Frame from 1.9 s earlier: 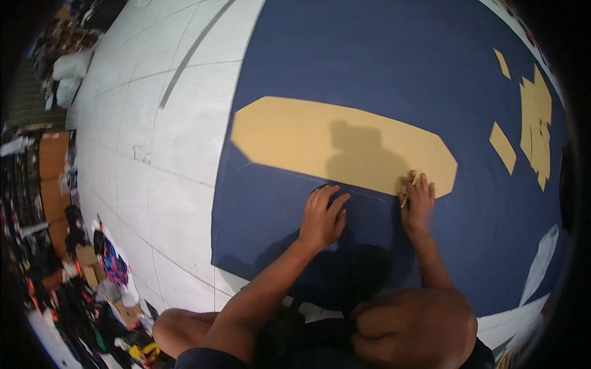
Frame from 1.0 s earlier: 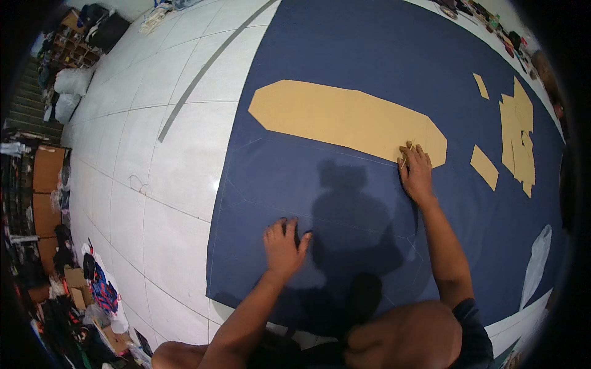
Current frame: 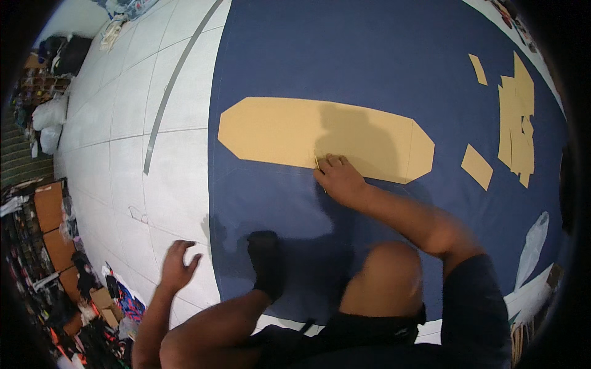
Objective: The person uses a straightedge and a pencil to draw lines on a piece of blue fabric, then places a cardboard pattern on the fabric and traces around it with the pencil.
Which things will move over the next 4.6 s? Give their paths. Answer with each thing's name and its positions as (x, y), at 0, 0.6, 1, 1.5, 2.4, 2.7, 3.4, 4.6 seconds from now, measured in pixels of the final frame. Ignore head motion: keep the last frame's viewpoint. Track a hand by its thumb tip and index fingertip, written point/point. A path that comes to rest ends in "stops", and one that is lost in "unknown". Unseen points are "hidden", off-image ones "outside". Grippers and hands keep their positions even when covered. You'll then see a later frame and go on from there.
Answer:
long octagonal cardboard pattern: (328, 137) (323, 141) (325, 145) (318, 142) (309, 137) (309, 136) (306, 137) (315, 139)
yellow pencil: (319, 172) (320, 168) (327, 177) (328, 180) (333, 180) (336, 180) (336, 180) (330, 178)
left hand: (199, 257)/(193, 244) (270, 185)/(265, 166) (270, 187)/(268, 168) (269, 187)/(264, 166) (287, 180)/(278, 162) (289, 179)/(278, 160) (273, 172)/(266, 157) (223, 146)/(221, 133)
right hand: (325, 180)/(322, 171) (327, 191)/(320, 175) (330, 196)/(324, 177) (322, 188)/(319, 176) (329, 184)/(327, 170) (332, 184)/(328, 171) (332, 185)/(329, 172) (327, 189)/(322, 173)

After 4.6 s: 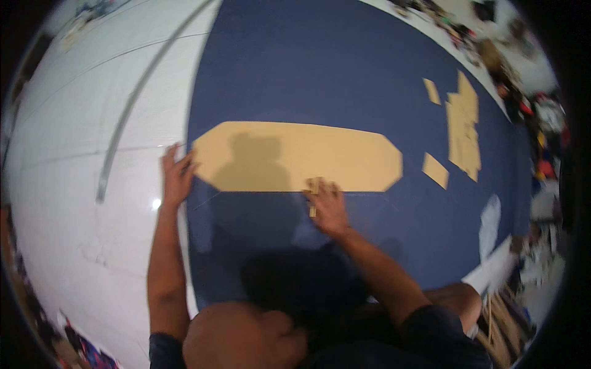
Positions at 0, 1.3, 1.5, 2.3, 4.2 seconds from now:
long octagonal cardboard pattern: (297, 158) (310, 164) (303, 162) (299, 161) (311, 165)

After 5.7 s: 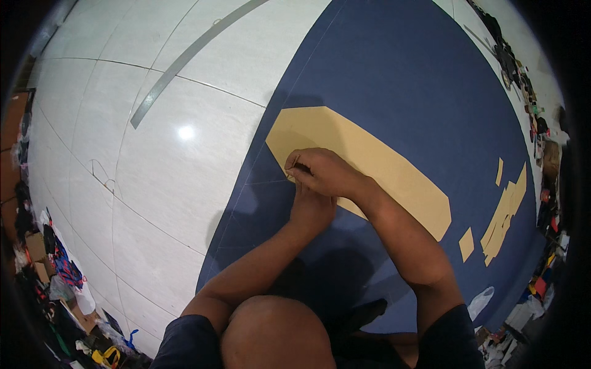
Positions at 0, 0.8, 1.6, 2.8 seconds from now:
long octagonal cardboard pattern: (364, 167) (365, 165) (367, 172) (369, 178)
yellow pencil: (292, 170) (272, 132) (299, 104) (362, 134)
left hand: (333, 191)/(326, 174) (333, 195)/(328, 166) (333, 187)/(326, 156) (331, 190)/(340, 154)
right hand: (293, 172)/(291, 169) (268, 140)/(271, 137) (291, 107)/(292, 104) (357, 128)/(359, 124)

